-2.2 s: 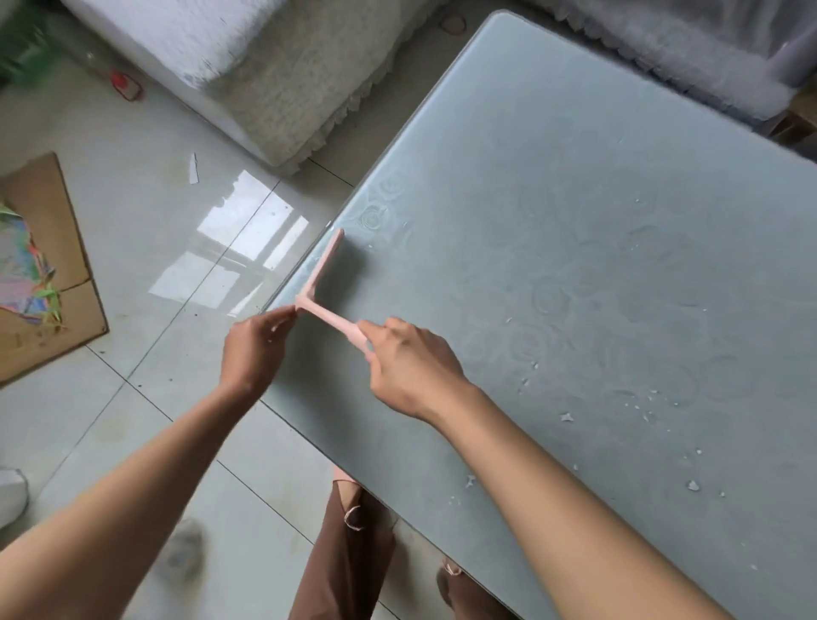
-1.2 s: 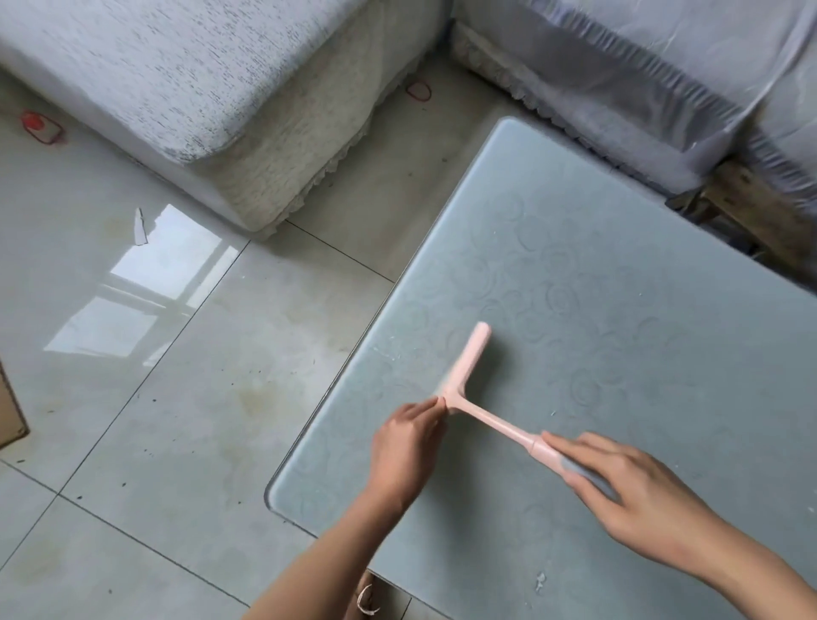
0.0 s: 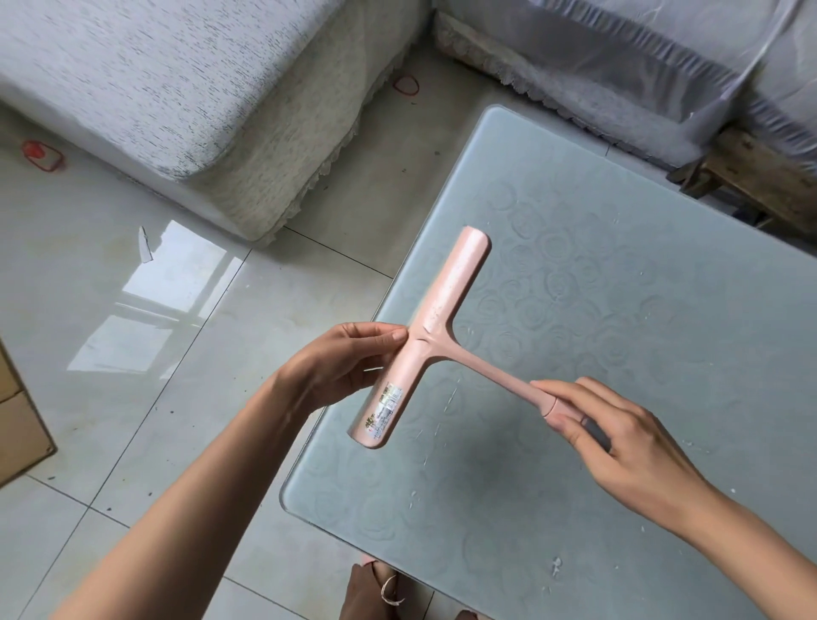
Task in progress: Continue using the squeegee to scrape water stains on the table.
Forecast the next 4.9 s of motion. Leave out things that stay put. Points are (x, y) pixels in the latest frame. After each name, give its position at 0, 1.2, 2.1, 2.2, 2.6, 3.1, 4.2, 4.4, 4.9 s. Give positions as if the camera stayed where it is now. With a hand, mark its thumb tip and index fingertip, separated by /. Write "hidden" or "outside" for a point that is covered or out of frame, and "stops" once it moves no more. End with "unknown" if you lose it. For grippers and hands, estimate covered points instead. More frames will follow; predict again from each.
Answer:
pink squeegee with grey grip: (483, 367) (415, 364) (433, 388) (424, 387) (471, 416) (601, 459) (673, 507) (629, 470) (419, 386)
left hand: (404, 342)/(416, 344) (318, 388)/(339, 372) (342, 404)/(340, 406) (342, 408)/(338, 402) (349, 420)/(335, 369) (363, 438)/(355, 382) (434, 463)/(441, 409) (418, 454)/(421, 398) (322, 369)/(324, 389)
right hand: (555, 418)/(529, 390) (462, 398)/(438, 360) (479, 425)/(456, 381) (478, 427)/(455, 384) (507, 442)/(481, 405) (651, 487)/(614, 439) (731, 546)/(686, 498) (675, 510)/(632, 459) (485, 421)/(441, 385)

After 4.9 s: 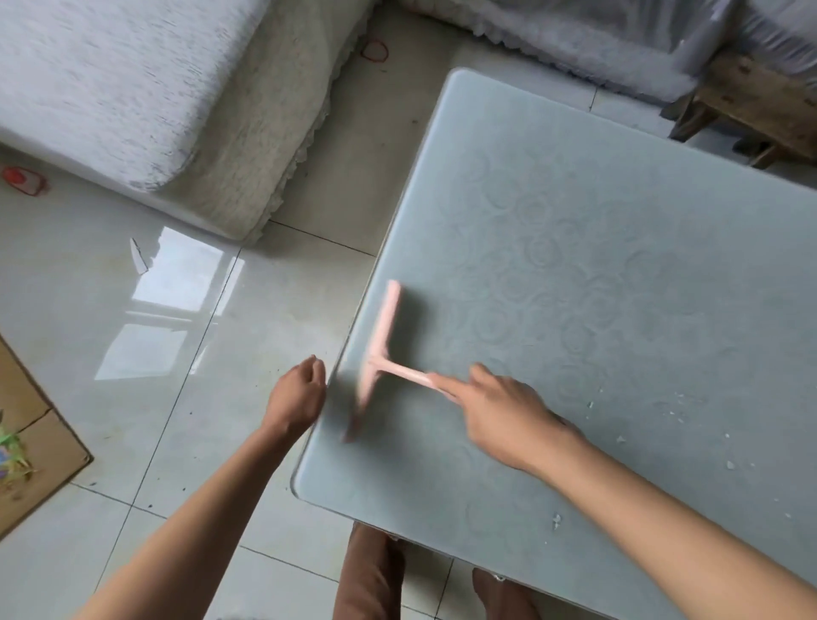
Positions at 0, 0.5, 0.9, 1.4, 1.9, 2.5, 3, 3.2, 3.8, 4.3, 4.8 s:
pink squeegee with grey grip: (403, 372) (382, 313) (447, 281) (490, 254) (523, 240) (534, 185) (543, 177) (493, 130) (482, 111) (602, 179) (615, 222)
left hand: (314, 363)/(320, 381) (341, 314)/(347, 344) (367, 262)/(363, 267) (403, 228)/(382, 211) (391, 212)/(390, 215) (392, 211)/(392, 207) (392, 214)/(394, 207) (394, 215)/(394, 208) (392, 213)/(393, 203) (393, 212)/(392, 200) (419, 207)/(398, 174)
right hand: (470, 399)/(425, 369) (442, 329)/(410, 313) (497, 280)/(465, 268) (536, 249)/(505, 238) (559, 233)/(532, 213) (573, 175)/(539, 160) (593, 172)/(558, 165) (539, 118)/(510, 109) (529, 107)/(499, 102) (653, 188)/(617, 168) (659, 248)/(630, 223)

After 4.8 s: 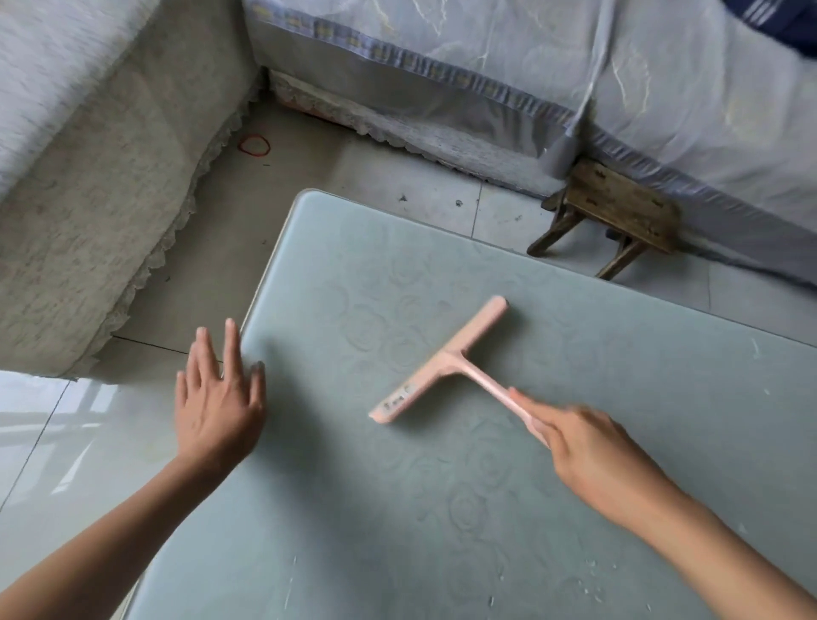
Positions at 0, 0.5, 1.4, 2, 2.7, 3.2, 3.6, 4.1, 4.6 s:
pink squeegee with grey grip: (485, 381) (512, 316) (620, 468) (643, 534) (586, 551) (306, 500) (381, 452) (339, 421) (430, 422)
left hand: (255, 364)/(228, 322) (353, 383)/(363, 332) (360, 384)/(366, 334) (361, 385)/(371, 329) (263, 489)/(274, 421) (177, 494)/(177, 440) (175, 489)/(195, 447) (194, 488)/(189, 432) (257, 460)/(235, 421)
right hand: (535, 417)/(501, 382) (556, 364)/(526, 331) (656, 548)/(636, 487) (690, 606)/(670, 562) (651, 599)/(613, 552) (367, 523)/(355, 481) (446, 487)/(425, 445) (417, 441)/(392, 409) (491, 457)/(470, 410)

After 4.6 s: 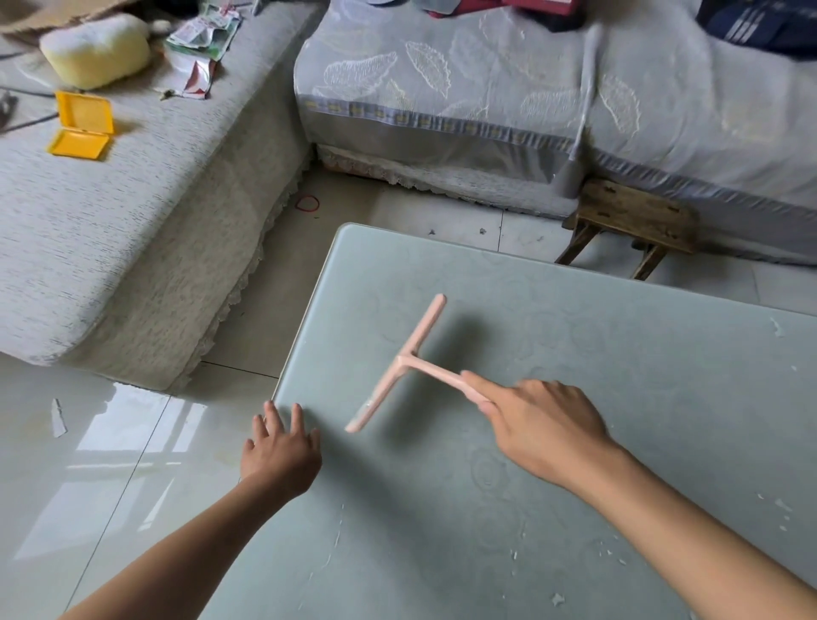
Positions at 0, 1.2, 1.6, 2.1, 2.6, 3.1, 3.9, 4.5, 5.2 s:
pink squeegee with grey grip: (437, 372) (425, 473) (510, 598) (444, 610) outside outside outside (303, 588) (254, 573)
left hand: (311, 425)/(295, 398) (331, 444)/(329, 413) (285, 499)/(295, 457) (278, 553)/(295, 501) outside/(310, 565) outside/(257, 619) outside (264, 591)/(259, 550) (212, 572)/(215, 544)
right hand: (486, 396)/(468, 363) (484, 520)/(460, 481) outside/(538, 595) outside outside outside outside outside/(338, 611) outside/(287, 594)

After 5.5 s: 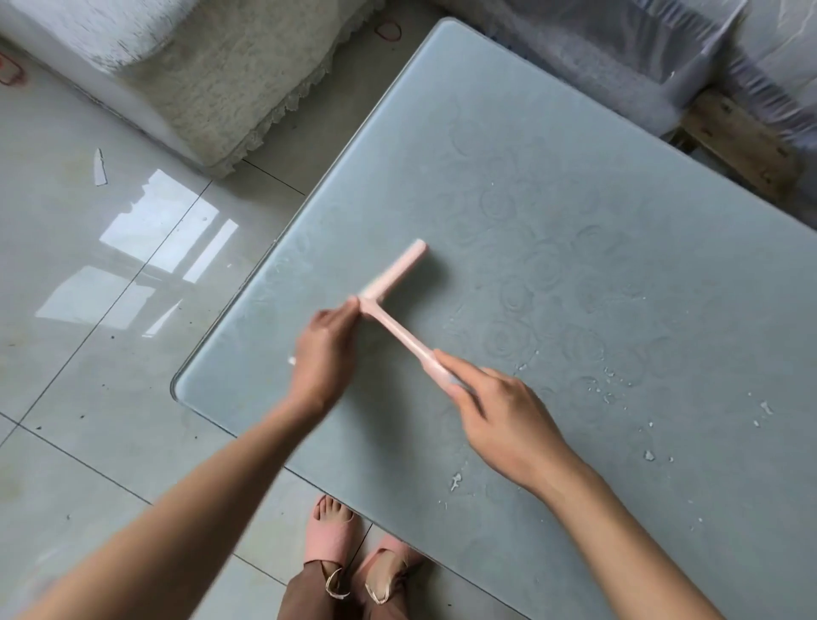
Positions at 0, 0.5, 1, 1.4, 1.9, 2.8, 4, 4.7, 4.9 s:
pink squeegee with grey grip: (400, 332) (384, 320) (489, 408) (254, 366) (351, 436) (394, 427) (567, 448) (804, 325) (798, 223)
left hand: (357, 328)/(364, 307) (341, 307)/(343, 296) (429, 386)/(432, 373) (217, 367)/(221, 345) (312, 427)/(318, 406) (339, 420)/(344, 405) (511, 433)/(509, 424) (613, 318)/(592, 280) (580, 265)/(563, 220)
right hand: (461, 388)/(438, 352) (436, 359)/(415, 326) (539, 470)/(513, 425) (301, 407)/(279, 371) (396, 508)/(366, 458) (445, 483)/(421, 435) (652, 521)/(619, 473) outside outside/(810, 240)

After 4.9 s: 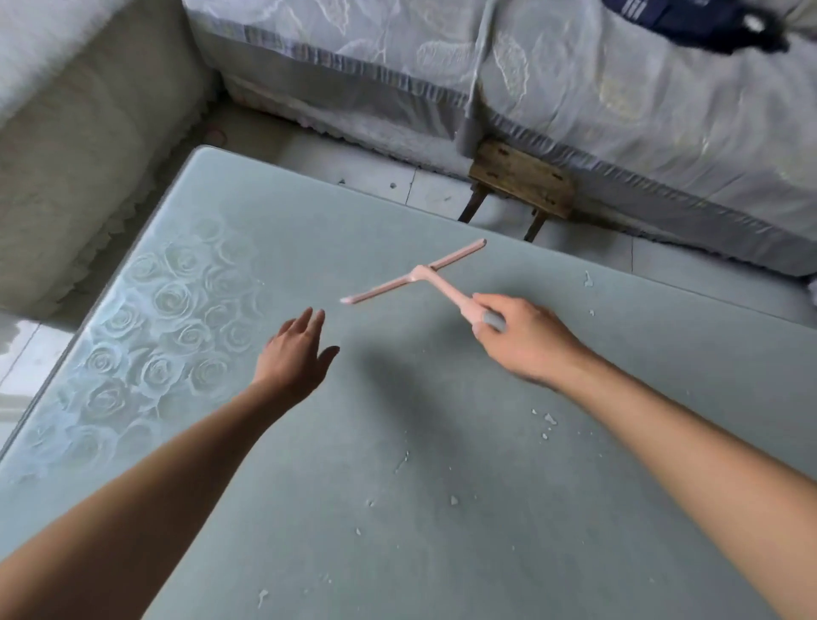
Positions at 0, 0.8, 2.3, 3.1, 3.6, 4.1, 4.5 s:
pink squeegee with grey grip: (447, 289) (432, 299) (564, 303) (550, 230) (570, 245) (582, 239) (611, 295)
left hand: (336, 346)/(318, 308) (333, 281)/(329, 254) (428, 280)/(444, 259) (420, 272)/(451, 257) (419, 272)/(450, 257) (422, 273)/(449, 259) (427, 272)/(448, 259)
right hand: (475, 320)/(468, 298) (431, 349)/(426, 301) (588, 310)/(567, 291) (566, 246)/(541, 239) (584, 249)/(571, 256) (600, 256)/(573, 238) (637, 309)/(614, 304)

